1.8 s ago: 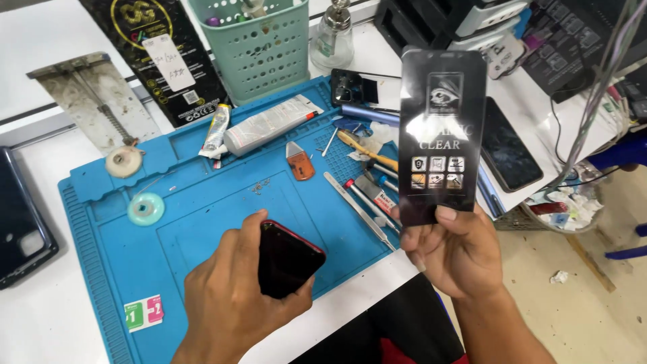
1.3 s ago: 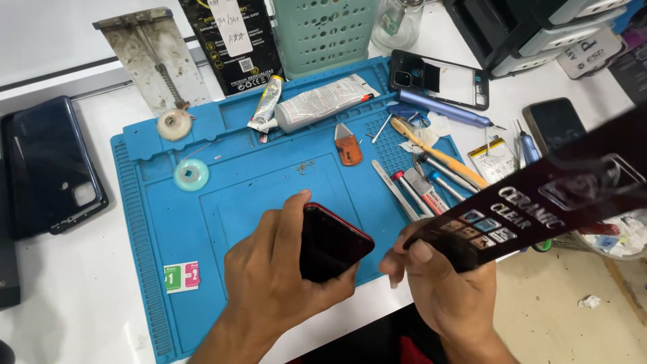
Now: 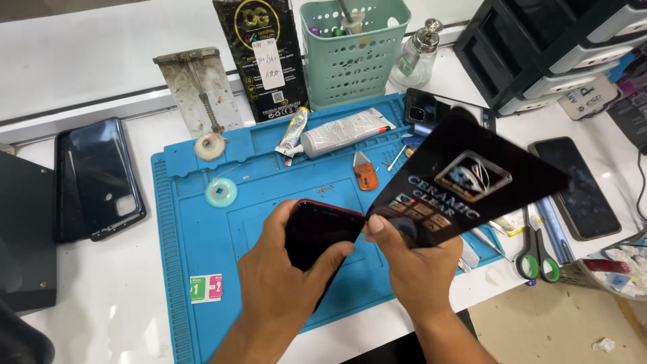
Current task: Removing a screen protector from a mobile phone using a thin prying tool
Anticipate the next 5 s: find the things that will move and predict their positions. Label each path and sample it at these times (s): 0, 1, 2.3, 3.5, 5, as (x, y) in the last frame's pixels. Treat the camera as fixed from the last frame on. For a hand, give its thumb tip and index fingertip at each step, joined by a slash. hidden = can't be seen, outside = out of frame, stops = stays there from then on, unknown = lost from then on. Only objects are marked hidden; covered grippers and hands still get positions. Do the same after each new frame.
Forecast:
red-edged smartphone: (318, 239) (302, 254) (320, 257) (329, 263) (325, 262)
black Ceramic Clear protector sheet: (460, 187) (437, 153) (458, 142) (478, 223) (471, 252)
left hand: (348, 244)/(298, 203) (310, 226)/(308, 217) (334, 246)/(335, 212) (336, 247)/(344, 221) (338, 249)/(344, 218)
right hand: (372, 213)/(372, 232) (363, 214)/(362, 200) (377, 215)/(387, 222) (372, 218)/(378, 226) (367, 220)/(374, 229)

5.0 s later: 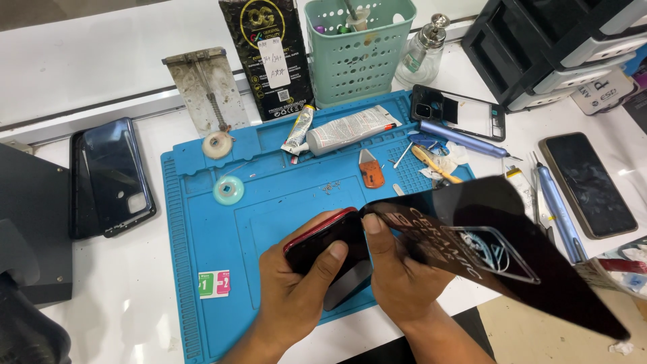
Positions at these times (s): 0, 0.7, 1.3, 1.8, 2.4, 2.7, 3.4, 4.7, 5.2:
black Ceramic Clear protector sheet: (475, 248) (462, 284) (449, 291) (414, 302) (427, 289) (433, 288) (437, 289) (451, 295) (470, 289)
left hand: (341, 244)/(347, 213) (342, 250)/(344, 216) (342, 252)/(344, 217) (340, 250)/(341, 217) (341, 251)/(340, 214) (343, 253)/(338, 214) (342, 251)/(339, 214) (347, 254)/(345, 217) (350, 257)/(346, 220)
right hand: (371, 216)/(378, 225) (365, 226)/(381, 226) (365, 228)/(377, 232) (354, 228)/(369, 231) (358, 226)/(372, 229) (359, 226)/(373, 228) (358, 223)/(373, 227) (364, 230)/(381, 234) (367, 228)/(381, 238)

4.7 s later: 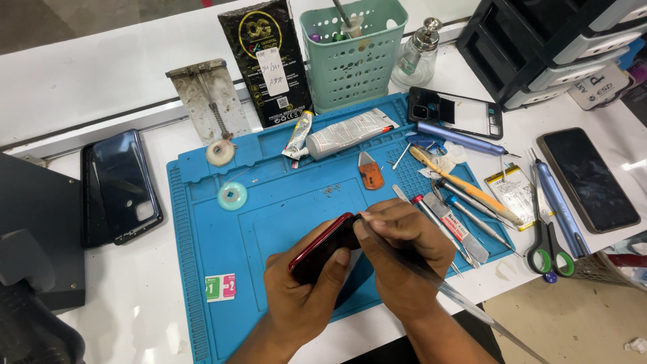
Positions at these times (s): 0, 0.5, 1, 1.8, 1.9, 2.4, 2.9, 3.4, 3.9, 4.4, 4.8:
red-edged smartphone: (330, 259) (331, 259) (333, 260) (334, 258) (334, 258) (342, 265) (350, 264) (349, 263) (339, 260) (331, 261) (331, 263)
black Ceramic Clear protector sheet: (445, 289) (464, 283) (490, 255) (499, 239) (498, 252) (489, 190) (464, 167) (475, 177) (406, 282) (437, 266) (441, 241)
left hand: (344, 253)/(341, 217) (347, 255)/(342, 220) (349, 257)/(345, 224) (348, 256)/(344, 227) (349, 254)/(346, 227) (349, 252)/(348, 229) (349, 241)/(352, 222) (350, 241)/(353, 224) (352, 246)/(352, 219) (341, 243)/(346, 217) (340, 245)/(347, 217)
right hand: (360, 229)/(376, 233) (363, 227)/(376, 236) (369, 235)/(383, 234) (374, 232)/(373, 235) (374, 235)/(378, 232) (373, 229)/(387, 229) (371, 223)/(389, 209) (370, 221)/(389, 206) (366, 225)/(380, 231) (363, 217)/(363, 219) (362, 219)/(363, 236)

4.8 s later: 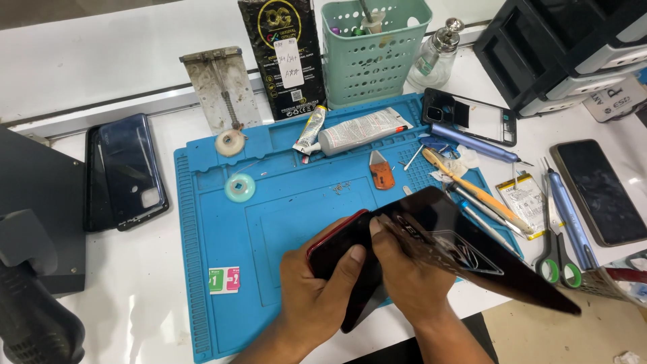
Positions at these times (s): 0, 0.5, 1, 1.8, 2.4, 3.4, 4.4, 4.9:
red-edged smartphone: (347, 265) (353, 266) (354, 266) (354, 265) (356, 266) (365, 279) (321, 235) (338, 266)
black Ceramic Clear protector sheet: (460, 249) (480, 282) (508, 253) (493, 230) (488, 212) (534, 251) (395, 279) (391, 190)
left hand: (357, 247)/(364, 218) (363, 251)/(368, 222) (365, 253)/(368, 223) (367, 257)/(370, 227) (369, 263)/(375, 237) (380, 282)/(391, 252) (345, 238)/(333, 229) (353, 233)/(338, 233)
right hand: (378, 221)/(378, 238) (380, 225)/(392, 233) (386, 222)/(398, 233) (391, 237)/(425, 237) (399, 243)/(449, 241) (475, 255)/(443, 263) (393, 221)/(382, 206) (378, 205)/(389, 209)

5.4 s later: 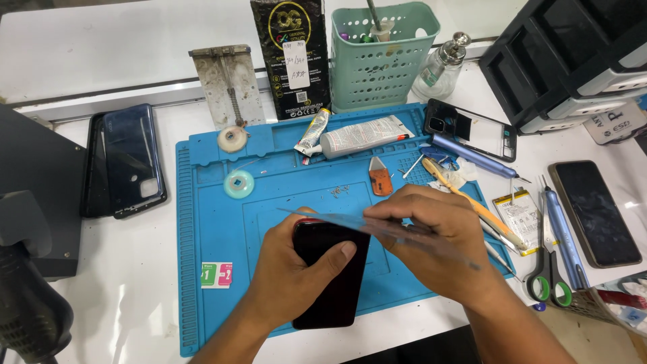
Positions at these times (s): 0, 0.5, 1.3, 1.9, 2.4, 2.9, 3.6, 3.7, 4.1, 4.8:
black Ceramic Clear protector sheet: (384, 233) (410, 250) (452, 230) (497, 216) (484, 244) (406, 290) (416, 294) (410, 294) (414, 294) (430, 290)
left hand: (350, 244)/(335, 238) (351, 245)/(334, 244) (353, 242)/(335, 246) (347, 247)/(335, 247) (348, 249)/(336, 245) (349, 251)/(337, 247) (348, 249)/(336, 246) (348, 250)/(336, 247) (348, 250)/(336, 250) (348, 250)/(335, 252)
right hand: (365, 229)/(367, 216) (369, 234)/(380, 216) (383, 217)/(395, 233) (379, 225)/(384, 233) (378, 225)/(381, 232) (371, 229)/(383, 239) (364, 228)/(377, 233) (365, 226)/(377, 233) (364, 231)/(377, 231) (365, 229)/(377, 225)

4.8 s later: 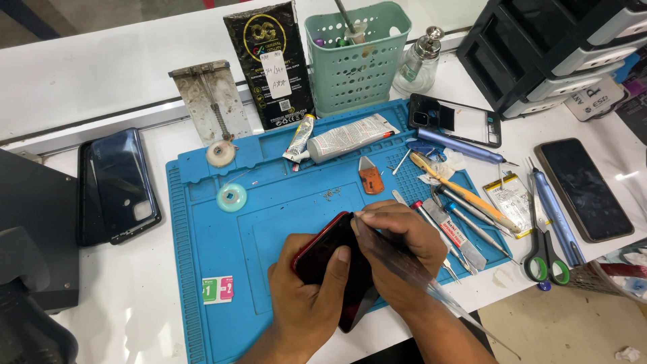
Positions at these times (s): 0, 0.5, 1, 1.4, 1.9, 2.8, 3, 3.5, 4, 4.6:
black Ceramic Clear protector sheet: (425, 281) (435, 277) (406, 294) (390, 297) (425, 287) (399, 275) (396, 276) (384, 281) (392, 280) (403, 277)
right hand: (356, 228)/(367, 223) (359, 225)/(369, 221) (370, 241)/(370, 229) (377, 245)/(366, 226) (356, 232)/(369, 230) (370, 244)/(369, 229) (376, 244)/(367, 230) stops

